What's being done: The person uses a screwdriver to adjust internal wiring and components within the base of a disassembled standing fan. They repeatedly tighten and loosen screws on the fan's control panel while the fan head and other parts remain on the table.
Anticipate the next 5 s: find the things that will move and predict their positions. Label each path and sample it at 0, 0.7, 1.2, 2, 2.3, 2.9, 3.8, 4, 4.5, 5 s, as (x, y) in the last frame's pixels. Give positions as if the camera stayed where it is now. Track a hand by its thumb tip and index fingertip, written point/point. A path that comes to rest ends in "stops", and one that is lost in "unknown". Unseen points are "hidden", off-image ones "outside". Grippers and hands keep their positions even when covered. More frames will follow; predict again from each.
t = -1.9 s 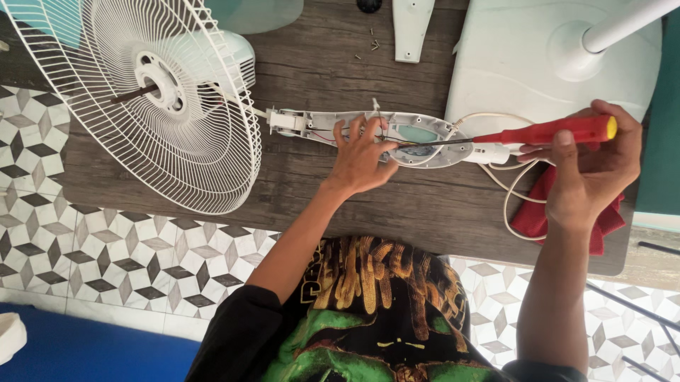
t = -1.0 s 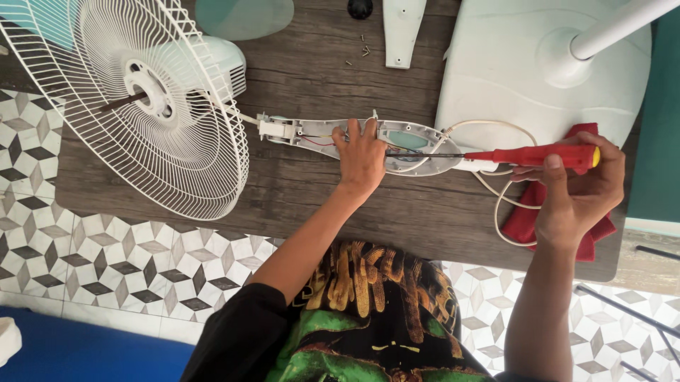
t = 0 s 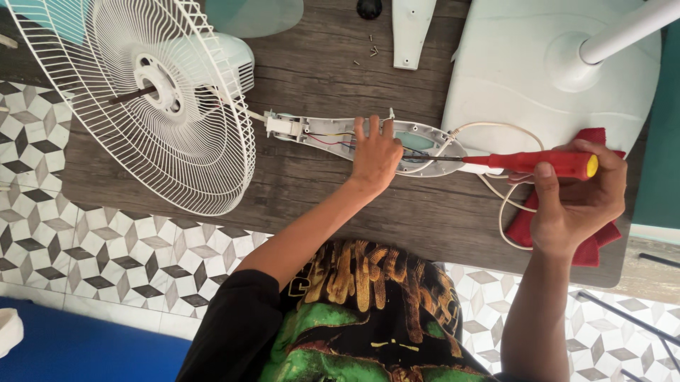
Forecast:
red screwdriver with yellow cap: (515, 161) (522, 167) (523, 168) (528, 174) (527, 175) (524, 177) (531, 186) (529, 184) (528, 183) (504, 173)
right hand: (545, 163)/(572, 153) (556, 169)/(584, 160) (553, 170)/(586, 159) (556, 181)/(591, 172) (557, 177)/(590, 174) (551, 185)/(586, 177) (554, 193)/(590, 189) (550, 191)/(584, 187) (545, 190)/(580, 179) (516, 177)/(546, 169)

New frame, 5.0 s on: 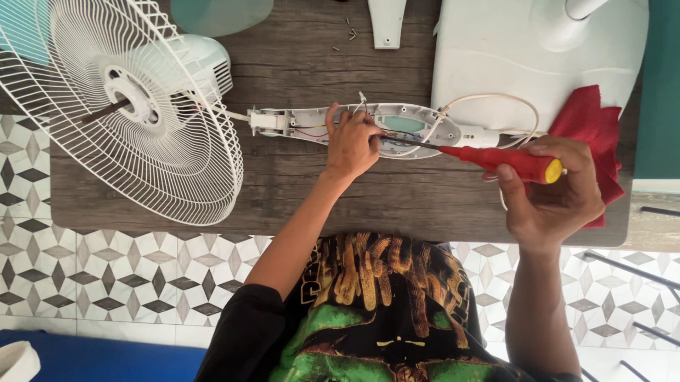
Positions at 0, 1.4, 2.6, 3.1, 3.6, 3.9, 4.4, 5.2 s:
red screwdriver with yellow cap: (490, 157) (484, 155) (451, 117) (464, 114) (500, 118) (511, 115) (534, 131) (525, 141)
right hand: (503, 160)/(533, 149) (498, 164)/(528, 135) (468, 125)/(486, 89) (495, 127)/(513, 66) (509, 117)/(565, 73) (531, 112)/(580, 88) (567, 130)/(616, 120) (553, 139)/(595, 130)

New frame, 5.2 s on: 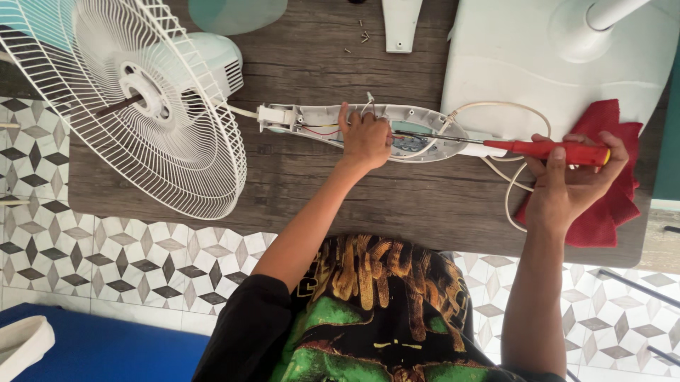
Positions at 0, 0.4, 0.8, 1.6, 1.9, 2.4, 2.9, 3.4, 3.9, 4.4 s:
red screwdriver with yellow cap: (526, 149) (528, 148) (507, 105) (482, 49) (481, 50) (497, 55) (474, 36) (485, 51) (501, 106) (504, 155)
left hand: (388, 142)/(386, 138) (384, 138)/(379, 139) (344, 131)/(339, 129) (340, 70)/(339, 64) (346, 67)/(344, 56) (348, 59)/(341, 51) (349, 70)/(348, 69) (348, 72)/(345, 69) (366, 78)/(357, 59) (354, 108)/(357, 97)
right hand: (555, 148)/(598, 140) (554, 148)/(600, 138) (543, 101)/(582, 93) (511, 48)/(551, 44) (511, 51)/(549, 45) (535, 57)/(571, 55) (499, 35)/(539, 31) (519, 52)/(561, 49) (547, 114)/(584, 113) (560, 169)/(570, 165)

